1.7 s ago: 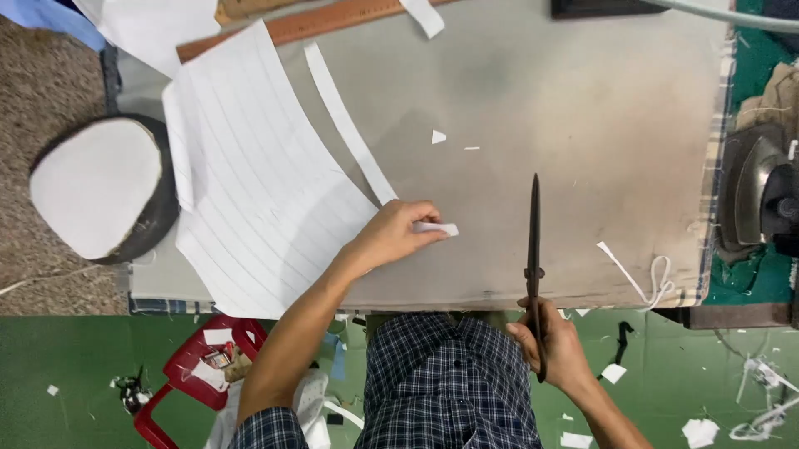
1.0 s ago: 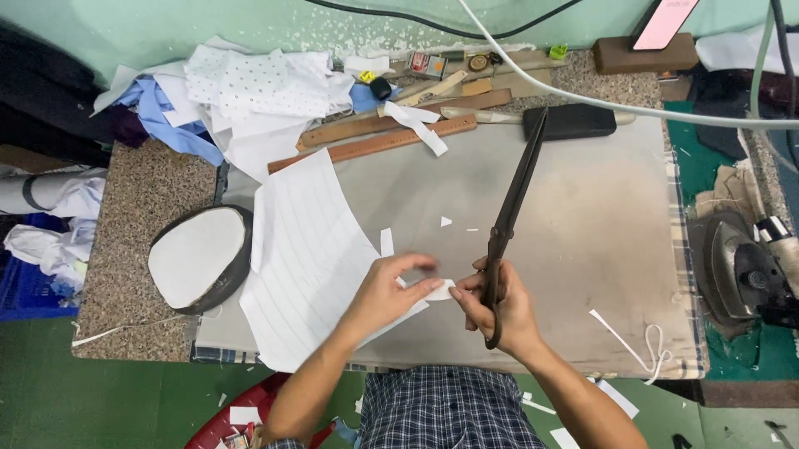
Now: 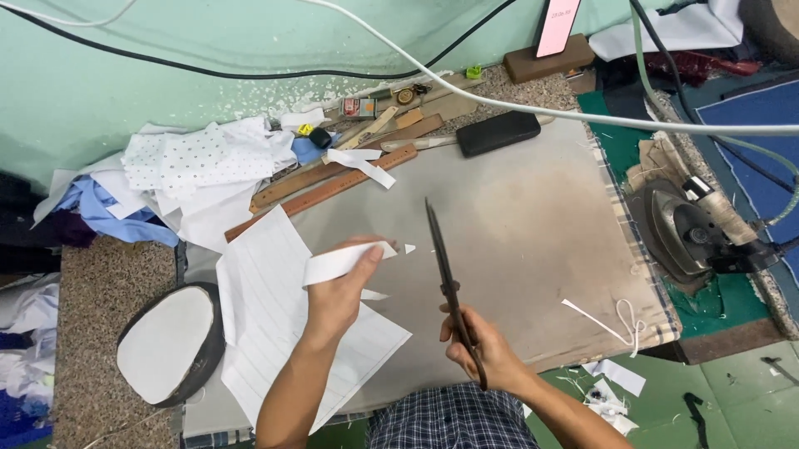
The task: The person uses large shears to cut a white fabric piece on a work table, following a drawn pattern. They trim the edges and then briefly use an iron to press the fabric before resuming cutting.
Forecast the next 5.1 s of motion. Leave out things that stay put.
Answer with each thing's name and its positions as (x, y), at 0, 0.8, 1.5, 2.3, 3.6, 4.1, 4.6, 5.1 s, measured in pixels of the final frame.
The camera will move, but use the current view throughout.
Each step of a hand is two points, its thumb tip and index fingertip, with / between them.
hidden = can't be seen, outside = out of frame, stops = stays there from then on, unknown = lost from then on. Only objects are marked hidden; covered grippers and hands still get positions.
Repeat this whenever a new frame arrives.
large dark tailor's shears: (449, 289) (432, 316) (439, 317) (442, 316) (496, 280) (479, 233) (451, 267) (415, 313)
narrow curved white fabric strip: (330, 264) (330, 251) (332, 256) (334, 258) (358, 293) (417, 314) (370, 290) (360, 273)
left hand: (378, 247)/(386, 244) (372, 234)/(381, 236) (377, 237)/(389, 234) (378, 239)/(389, 237) (266, 259)/(291, 255) (411, 336)/(421, 294) (365, 279)/(370, 280) (358, 255)/(361, 261)
right hand: (444, 344)/(440, 315) (441, 366)/(432, 356) (446, 371)/(442, 350) (450, 367)/(446, 351) (472, 326)/(485, 312) (442, 299)/(457, 273) (461, 298)/(440, 298) (429, 364)/(419, 351)

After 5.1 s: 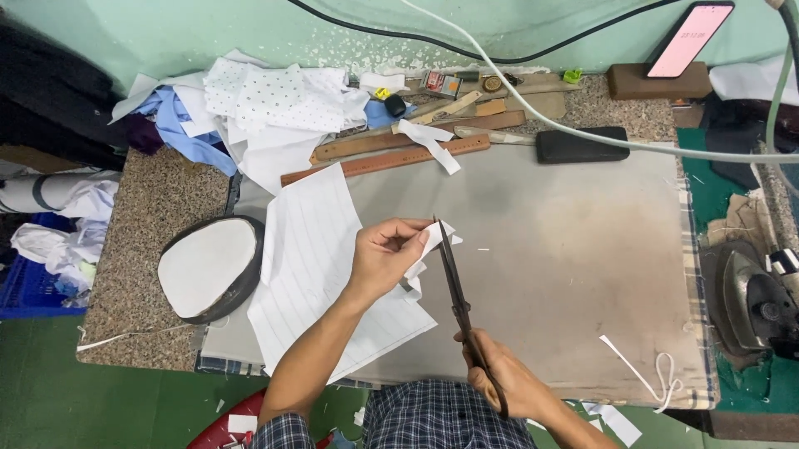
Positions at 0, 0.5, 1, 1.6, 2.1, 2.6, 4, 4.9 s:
large dark tailor's shears: (461, 308) (463, 312) (463, 312) (462, 313) (463, 313) (477, 310) (469, 301) (473, 303)
narrow curved white fabric strip: (422, 253) (422, 258) (419, 261) (419, 261) (419, 262) (421, 257) (448, 267) (447, 270)
left hand: (425, 235)/(427, 242) (430, 235)/(429, 242) (430, 236)/(429, 244) (431, 236)/(429, 243) (431, 237)/(430, 244) (432, 235)/(436, 241) (444, 245)/(445, 256) (445, 248)/(445, 258)

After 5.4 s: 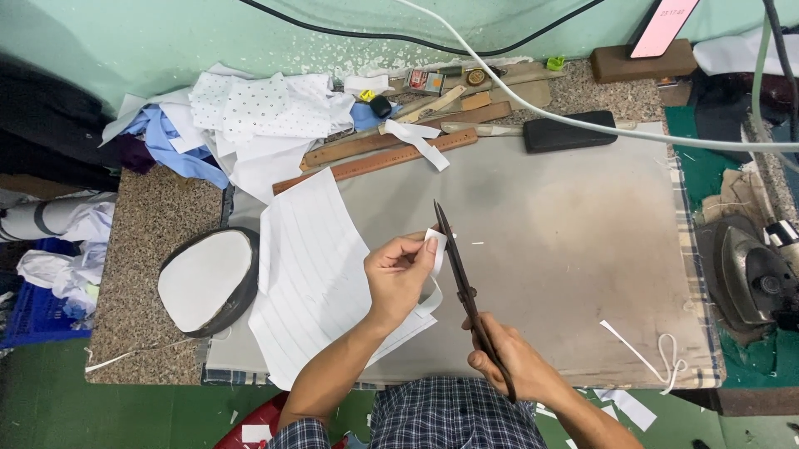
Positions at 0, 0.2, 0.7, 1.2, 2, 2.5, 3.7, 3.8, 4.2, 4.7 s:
narrow curved white fabric strip: (434, 264) (435, 265) (425, 270) (425, 272) (425, 272) (421, 268) stops
right hand: (463, 351)/(461, 337) (463, 353)/(464, 342) (482, 356)/(466, 336) (473, 357)/(470, 339) (474, 354)/(476, 345) (488, 373)/(467, 342) (477, 363)/(473, 348) stops

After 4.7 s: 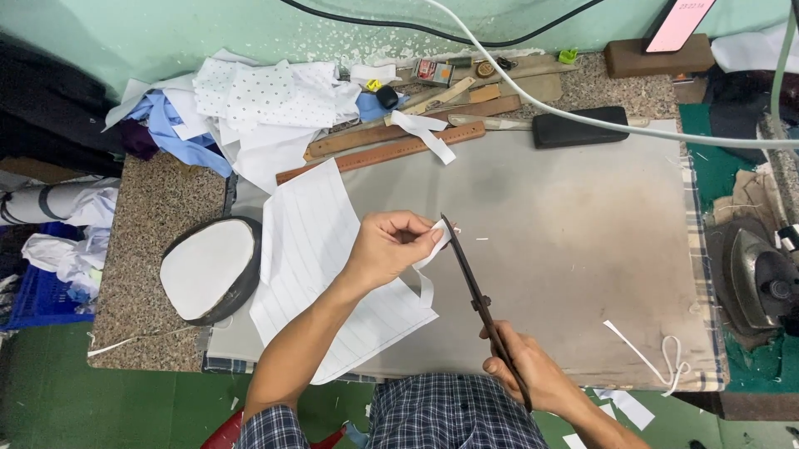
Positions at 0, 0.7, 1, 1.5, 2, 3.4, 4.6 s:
large dark tailor's shears: (481, 304) (481, 306) (466, 296) (454, 296) (452, 297) (527, 254) (520, 210)
narrow curved white fabric strip: (421, 264) (423, 265) (442, 254) (428, 246) (424, 247) (481, 277) (437, 269)
left hand: (439, 234)/(436, 239) (440, 237)/(438, 241) (432, 227)/(435, 228) (417, 230)/(423, 237) (414, 232)/(419, 240) (461, 222)/(470, 229) (442, 263)/(478, 266)
right hand: (481, 356)/(481, 343) (481, 358)/(481, 347) (469, 356)/(455, 332) (456, 351)/(445, 338) (450, 349)/(445, 339) (489, 312)/(508, 289) (495, 257)/(515, 243)

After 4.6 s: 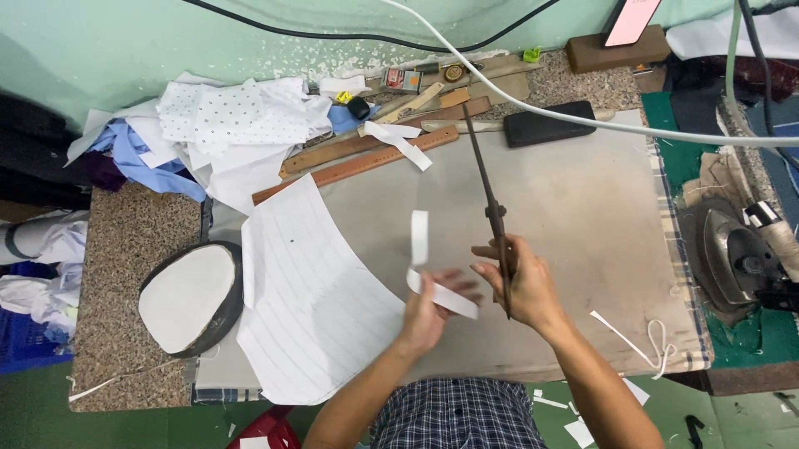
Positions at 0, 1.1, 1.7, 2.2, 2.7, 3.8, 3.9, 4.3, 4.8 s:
large dark tailor's shears: (496, 213) (505, 266) (556, 325) (651, 324) (529, 360) (498, 404) (493, 397) (483, 387) (484, 391)
narrow curved white fabric strip: (422, 277) (404, 301) (395, 259) stops
left hand: (425, 272)/(461, 271) (343, 258)/(378, 251) (394, 214)/(362, 202) (613, 417)/(623, 398) unknown
right hand: (476, 262)/(494, 246) (459, 325)/(479, 302) (531, 358)/(533, 356) (630, 364)/(632, 363) (524, 405)/(525, 399) (509, 440)/(508, 437) (504, 433)/(499, 435) (487, 424)/(487, 425) (490, 424)/(491, 429)

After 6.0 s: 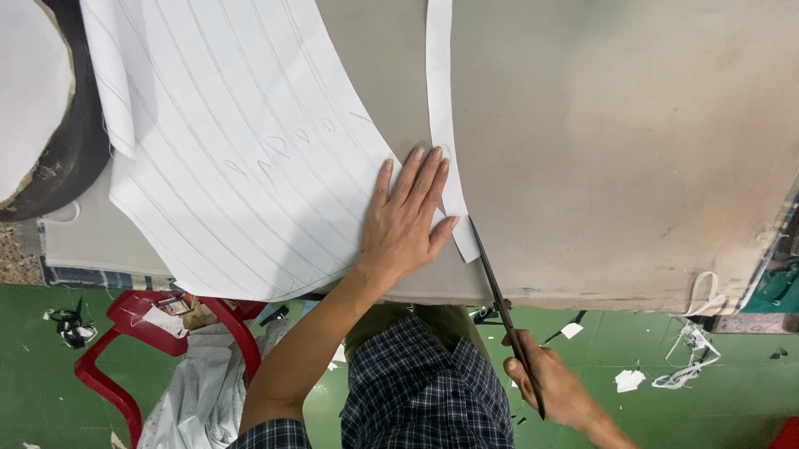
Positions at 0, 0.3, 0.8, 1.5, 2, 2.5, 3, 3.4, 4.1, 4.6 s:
large dark tailor's shears: (502, 307) (500, 307) (500, 306) (498, 307) (497, 298) (494, 297) (494, 298) (492, 295) (489, 290) (503, 290)
right hand: (507, 362)/(499, 352) (506, 361)/(498, 353) (505, 361)/(498, 355) (503, 360)/(499, 362) (498, 350)/(493, 345) (495, 347)/(490, 346) (498, 348)/(489, 346) (492, 346)/(486, 344) (491, 340)/(482, 341) (504, 340)/(491, 335)

